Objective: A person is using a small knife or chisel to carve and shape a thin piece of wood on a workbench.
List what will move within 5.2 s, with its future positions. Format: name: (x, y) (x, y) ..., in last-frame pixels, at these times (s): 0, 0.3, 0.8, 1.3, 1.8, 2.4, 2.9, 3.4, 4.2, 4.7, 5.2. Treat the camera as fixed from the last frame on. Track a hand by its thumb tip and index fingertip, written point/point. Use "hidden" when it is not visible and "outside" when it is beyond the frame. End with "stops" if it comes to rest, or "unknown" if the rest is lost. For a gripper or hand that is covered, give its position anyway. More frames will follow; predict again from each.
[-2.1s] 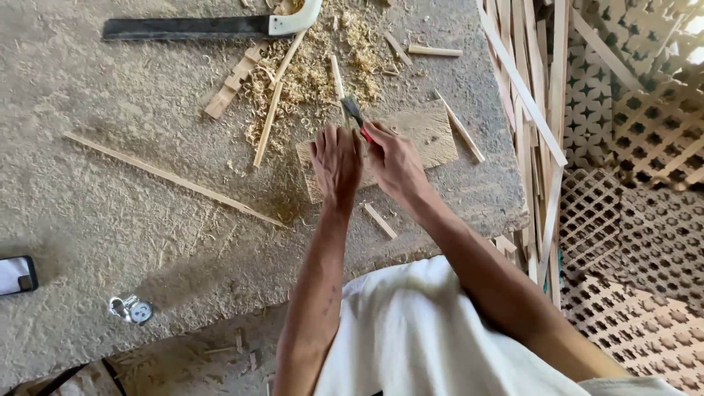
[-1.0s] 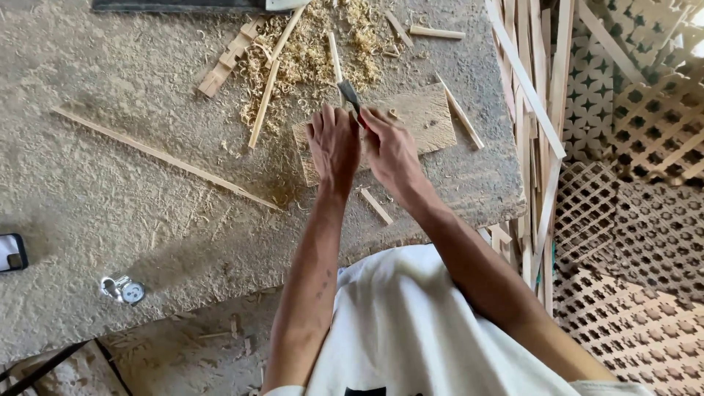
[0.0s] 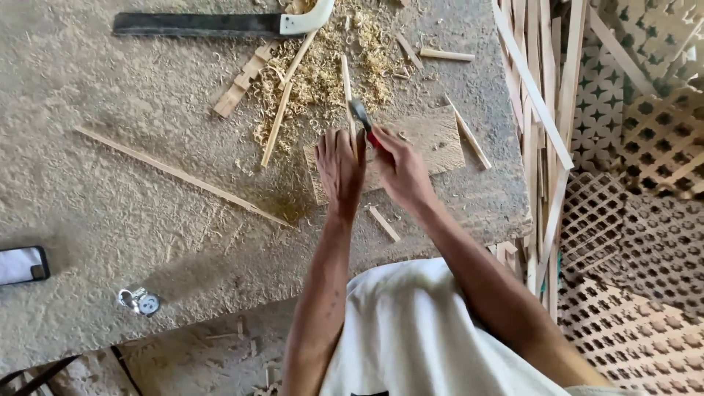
red-handled chisel: (368, 130) (376, 153) (383, 140) (374, 141) (372, 137) (373, 140) (368, 134) (372, 136) (375, 147) (375, 143) (372, 139)
right hand: (379, 154)/(369, 129) (381, 169)/(374, 147) (395, 161)/(389, 136) (384, 159)/(378, 137) (383, 159)/(377, 136) (383, 161)/(377, 137) (380, 160)/(373, 134) (383, 157)/(378, 137) (385, 167)/(378, 147) (383, 165)/(374, 143) (382, 162)/(376, 139)

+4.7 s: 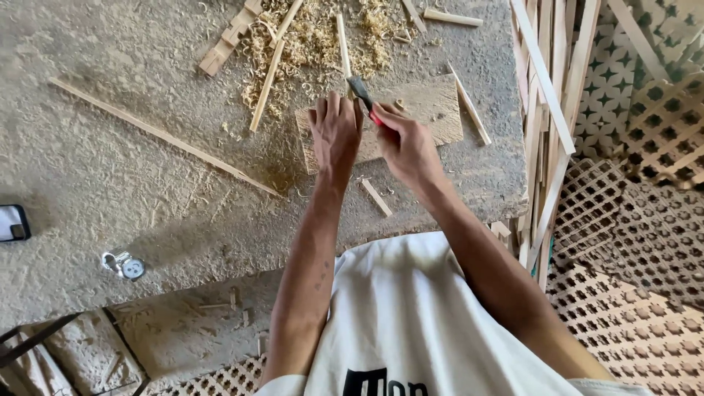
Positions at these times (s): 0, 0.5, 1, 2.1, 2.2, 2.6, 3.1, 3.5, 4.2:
red-handled chisel: (371, 109) (368, 105) (372, 104) (368, 105) (370, 114) (365, 81) (372, 105) (373, 109) (365, 101)
right hand: (378, 133)/(370, 109) (378, 130)/(372, 105) (382, 132)/(373, 106) (376, 133)/(368, 106) (376, 140)/(367, 115) (370, 104)/(361, 83) (384, 132)/(374, 107) (383, 134)/(374, 110) (374, 129)/(362, 107)

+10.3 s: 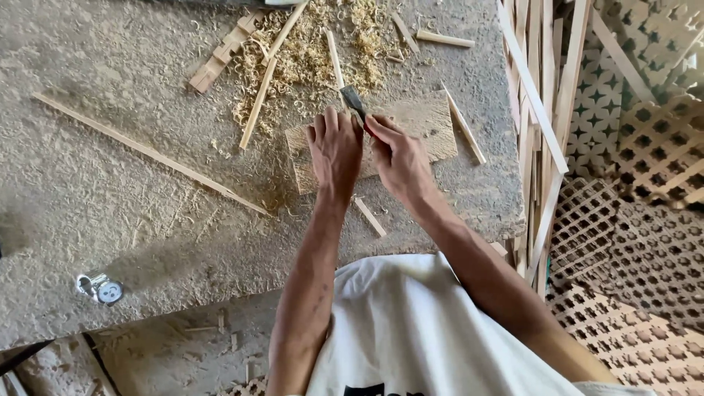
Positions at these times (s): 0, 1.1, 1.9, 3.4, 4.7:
red-handled chisel: (363, 118) (393, 141) (392, 141) (393, 140) (365, 129)
thin tapered wooden stick: (340, 84) (349, 95) (353, 91) (345, 92) (343, 88)
left hand: (354, 116)/(350, 135) (369, 130)/(351, 134) (364, 129)/(360, 110) (359, 124)/(349, 106) (356, 126)/(352, 128)
right hand: (377, 144)/(365, 119) (397, 173)/(394, 141) (398, 170)/(394, 140) (399, 169)/(395, 140) (375, 155)/(371, 128)

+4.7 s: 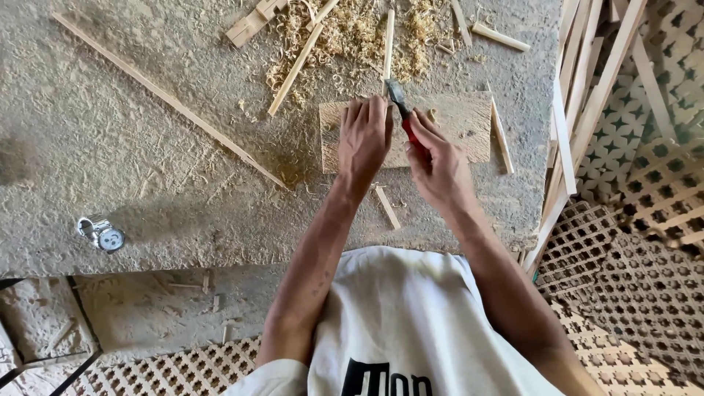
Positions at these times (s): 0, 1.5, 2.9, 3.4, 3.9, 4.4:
red-handled chisel: (406, 118) (402, 102) (404, 102) (402, 81) (402, 97) (402, 95)
right hand: (411, 146)/(413, 117) (406, 132)/(404, 99) (406, 133)/(403, 99) (402, 112)/(400, 81) (403, 131)/(401, 96) (404, 130)/(402, 94)

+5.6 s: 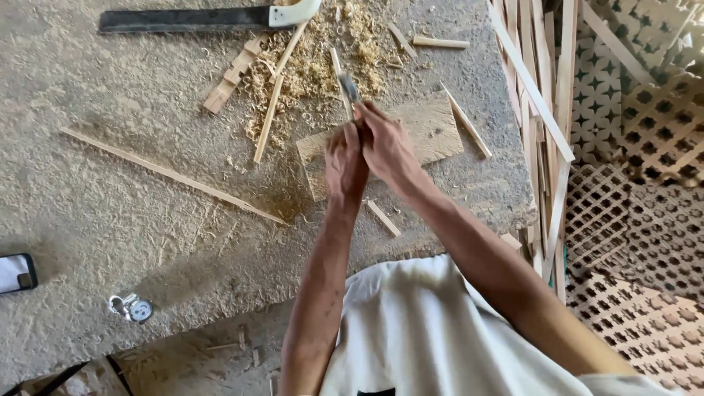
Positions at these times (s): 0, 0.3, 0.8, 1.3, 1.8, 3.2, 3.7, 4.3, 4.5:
red-handled chisel: (356, 105) (359, 105) (427, 159) (438, 161) (444, 160) (435, 156) (439, 143) (419, 155) (421, 157)
thin tapered wooden stick: (344, 97) (343, 97) (350, 100) (352, 100) (334, 47) (380, 73) (347, 99) stops
left hand: (364, 131)/(361, 138) (359, 131)/(355, 132) (378, 137)/(357, 123) (325, 95)/(340, 64) (323, 69)/(322, 82) (400, 117)/(401, 102) (356, 135)/(345, 128) (340, 137)/(340, 124) (337, 114)/(346, 92)
right hand: (364, 133)/(352, 108) (364, 124)/(351, 103) (434, 185)/(438, 149) (444, 199)/(449, 151) (449, 192)/(451, 149) (450, 185)/(434, 145) (455, 174)/(442, 138) (433, 184)/(422, 149) (435, 189)/(422, 149)

